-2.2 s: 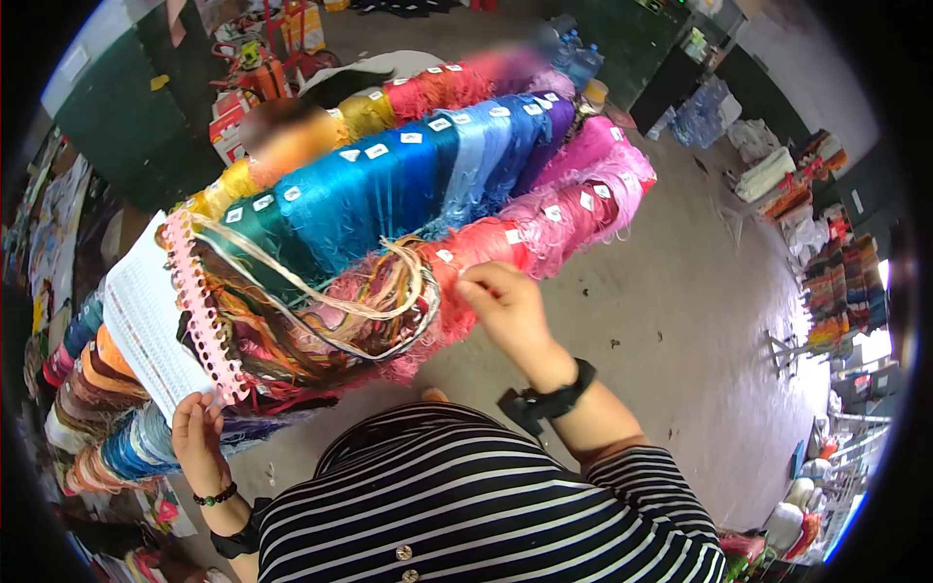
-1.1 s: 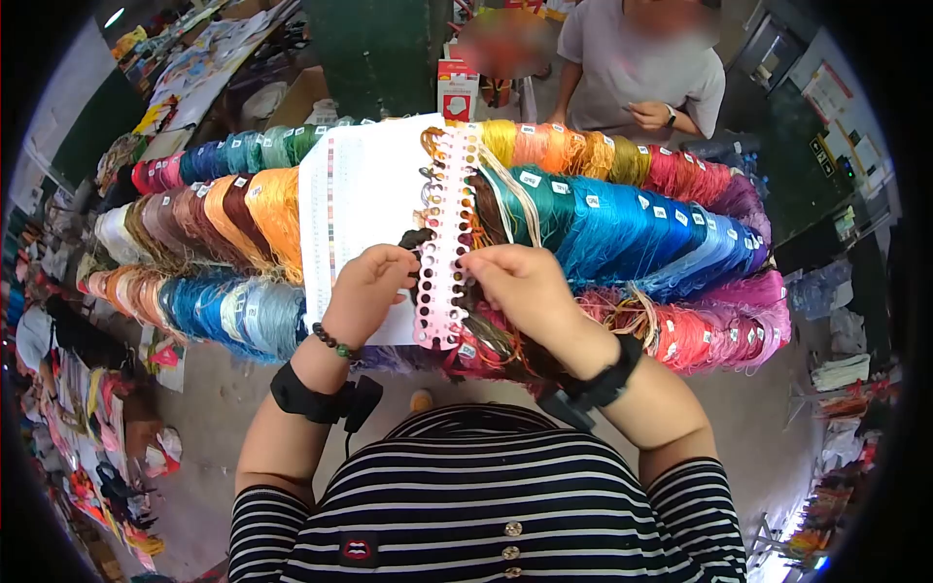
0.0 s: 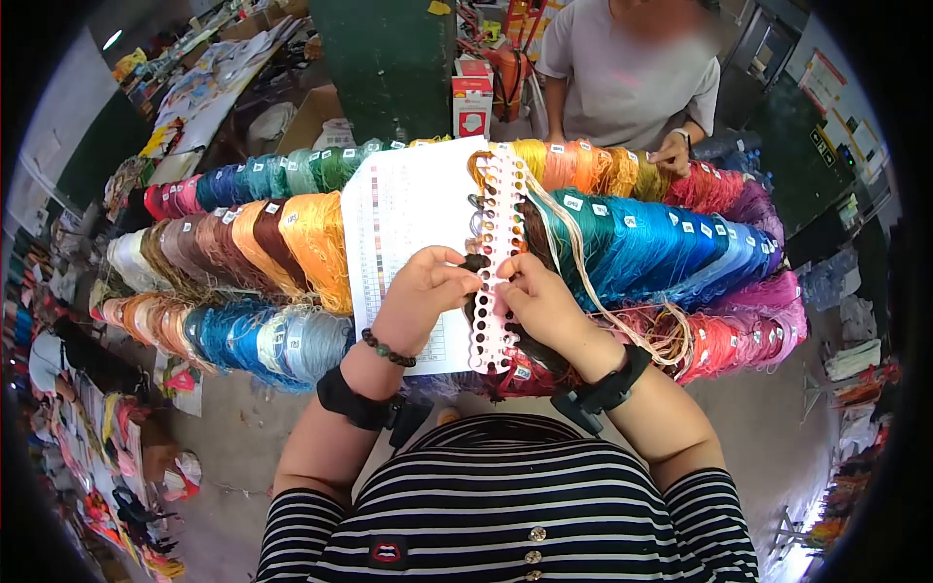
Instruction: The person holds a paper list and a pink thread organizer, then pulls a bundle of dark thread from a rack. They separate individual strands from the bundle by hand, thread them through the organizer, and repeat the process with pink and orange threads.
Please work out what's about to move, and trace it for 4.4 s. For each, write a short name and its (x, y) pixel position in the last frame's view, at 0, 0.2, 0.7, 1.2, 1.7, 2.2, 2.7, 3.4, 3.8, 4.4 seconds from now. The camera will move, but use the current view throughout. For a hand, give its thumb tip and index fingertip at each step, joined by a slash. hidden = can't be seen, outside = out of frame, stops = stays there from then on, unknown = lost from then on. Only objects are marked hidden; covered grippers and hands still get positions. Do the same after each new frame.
multicolored dark thread bundle: (542, 343) (542, 343) (542, 343) (542, 343) (540, 294) (557, 295) (569, 302) (605, 319) (613, 318) (565, 272)
coral thread strand: (488, 280) (501, 290) (345, 280) (365, 288) (386, 297) stops
pale pink thread strand: hidden hidden hidden hidden hidden (690, 369) (689, 364) (722, 374) (759, 497) (610, 326)
left hand: (469, 282)/(462, 264) (491, 293)/(489, 265) (210, 274)/(212, 252) (451, 285)/(457, 271) (663, 365)/(666, 353) (689, 366)/(700, 337) (686, 362)/(696, 337) (685, 364)/(696, 342) (686, 364)/(696, 343) (536, 310)/(536, 301)
right hand: (499, 288)/(503, 281) (514, 283)/(509, 275) (504, 299)/(503, 285) (702, 369)/(702, 377) (681, 395)/(681, 384) (694, 373)/(692, 373) (693, 370)/(692, 368) (738, 397)/(734, 395) unknown

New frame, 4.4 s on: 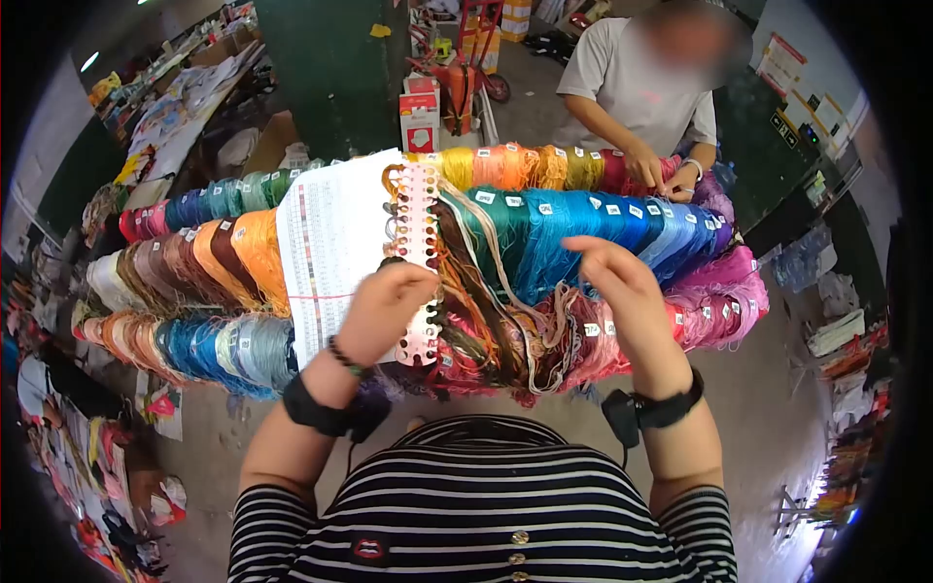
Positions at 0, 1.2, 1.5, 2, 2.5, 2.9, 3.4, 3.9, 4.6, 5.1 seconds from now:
multicolored dark thread bundle: (493, 313) (493, 313) (493, 313) (493, 313) (493, 313) (493, 313) (493, 313) (493, 313) (508, 306) (528, 333)
pale pink thread strand: (503, 299) (407, 294) (392, 287) (408, 292) (426, 302) (347, 293) (305, 320) (367, 299) (343, 314) (343, 314)
dusty pink thread bundle: (557, 376) (557, 376) (557, 376) (557, 376) (557, 376) (557, 376) (557, 376) (557, 376) (557, 376) (542, 334)
left hand: (434, 291)/(437, 284) (396, 297)/(391, 272) (382, 299)/(376, 276) (383, 286)/(381, 268) (400, 310)/(403, 266) (291, 273)/(303, 262) (212, 338)/(214, 328) (368, 316)/(379, 306) (579, 350)/(581, 342) (527, 313)/(542, 307)
right hand: (587, 268)/(583, 275) (410, 291)/(412, 303) (407, 291)/(415, 295) (418, 295)/(419, 289) (420, 289)/(422, 285) (414, 301)/(417, 292) (440, 300)/(439, 299) (636, 365)/(631, 364) (614, 381)/(612, 364) (584, 368)/(589, 351)

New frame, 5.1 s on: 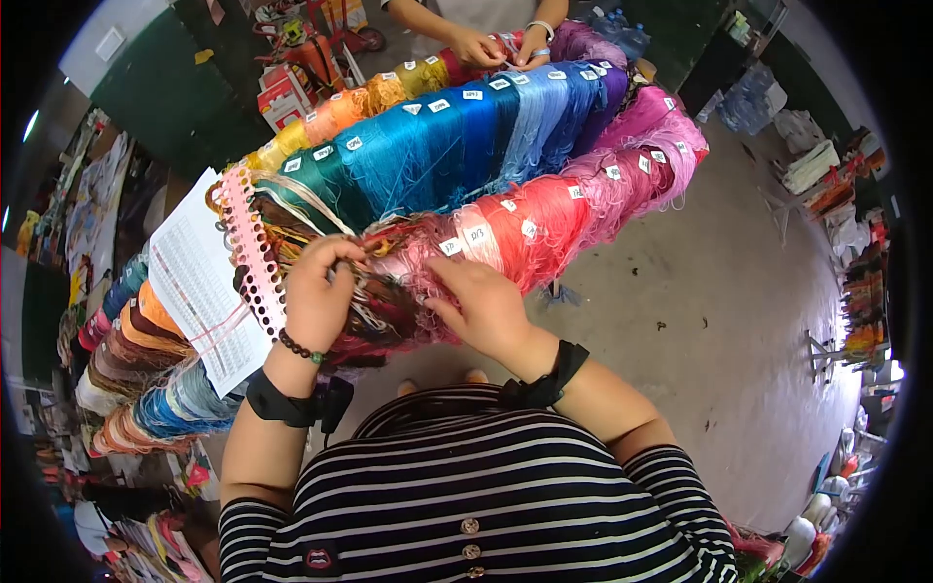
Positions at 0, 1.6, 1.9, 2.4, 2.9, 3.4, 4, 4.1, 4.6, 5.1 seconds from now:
multicolored dark thread bundle: (357, 284) (313, 268) hidden hidden hidden (292, 255) stops
dusty pink thread bundle: (415, 270) (408, 272) (417, 327) (377, 310) (400, 307) (400, 298) (400, 297) (399, 299) (403, 302) (410, 260)
left hand: (342, 265)/(352, 253) (386, 225)/(381, 213) (393, 236)/(395, 234) (349, 241)/(350, 246) (384, 218)/(388, 216) (387, 214)/(397, 209) (376, 211)/(390, 205) (377, 213)/(391, 207) (384, 214)/(387, 199) (370, 213)/(381, 202)
right hand: (441, 297)/(442, 275) (458, 299)/(457, 292) (407, 314)/(415, 290) (389, 307)/(405, 272) (379, 269)/(389, 244) (398, 245)/(407, 234) (399, 240)/(405, 232) (398, 241)/(404, 234) (403, 239)/(407, 236) (419, 218)/(408, 221)

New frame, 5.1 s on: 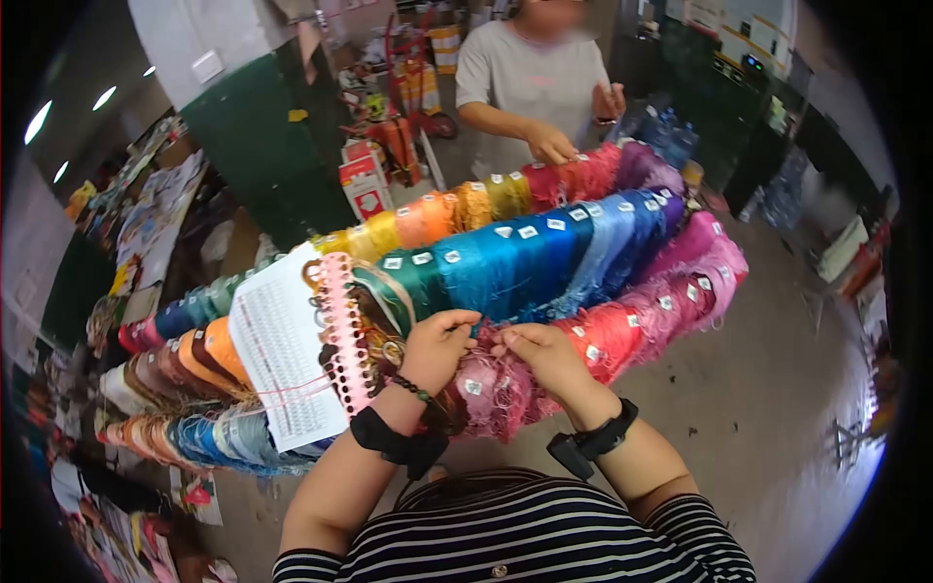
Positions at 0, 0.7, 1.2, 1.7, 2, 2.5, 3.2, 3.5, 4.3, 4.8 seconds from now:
dusty pink thread bundle: (496, 372) (495, 362) (499, 367) (505, 367) (502, 380) (500, 368) (511, 385) (520, 386) (533, 393) (534, 390)
left hand: (467, 327)/(476, 318) (467, 320)/(473, 313) (484, 350)/(495, 321) (456, 331)/(462, 310) (483, 362)/(483, 344) (473, 362)/(478, 348) (484, 401)/(494, 395) (508, 398)/(519, 393) (522, 429)/(529, 411) (533, 428)/(534, 435)
right hand: (508, 338)/(497, 338) (512, 347)/(515, 333) (486, 330)/(483, 318) (554, 412)/(551, 404) (522, 398)/(524, 387) (496, 395)/(498, 387) (562, 400)/(558, 398) (557, 427)/(552, 427) (570, 434)/(566, 439) (575, 430)/(570, 437)

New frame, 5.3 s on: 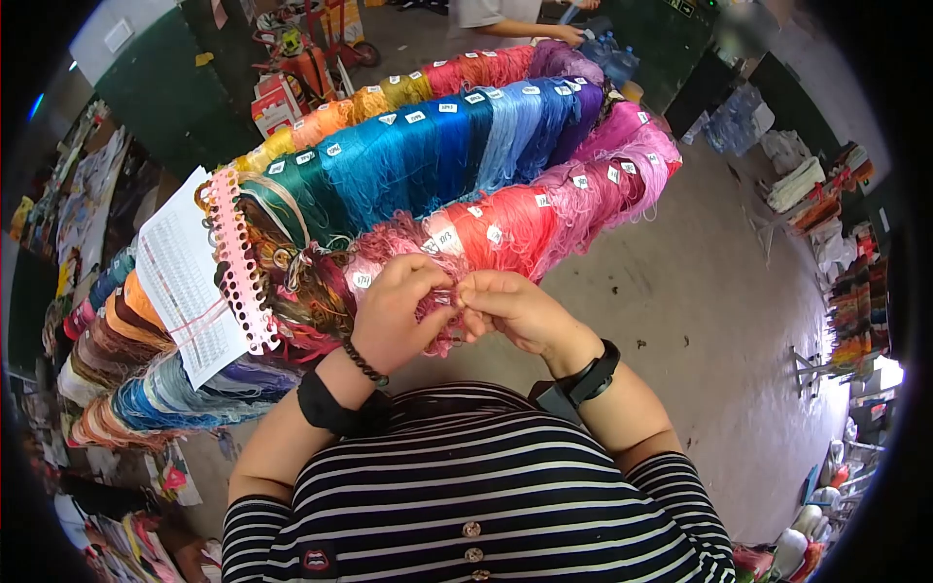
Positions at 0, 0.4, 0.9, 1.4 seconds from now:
left hand: (442, 304)/(445, 278) (420, 294)/(431, 295) (410, 291)/(421, 294) (413, 287)/(420, 286)
right hand: (466, 291)/(460, 303) (449, 297)/(450, 290) (437, 302)/(432, 305) (444, 295)/(439, 287)

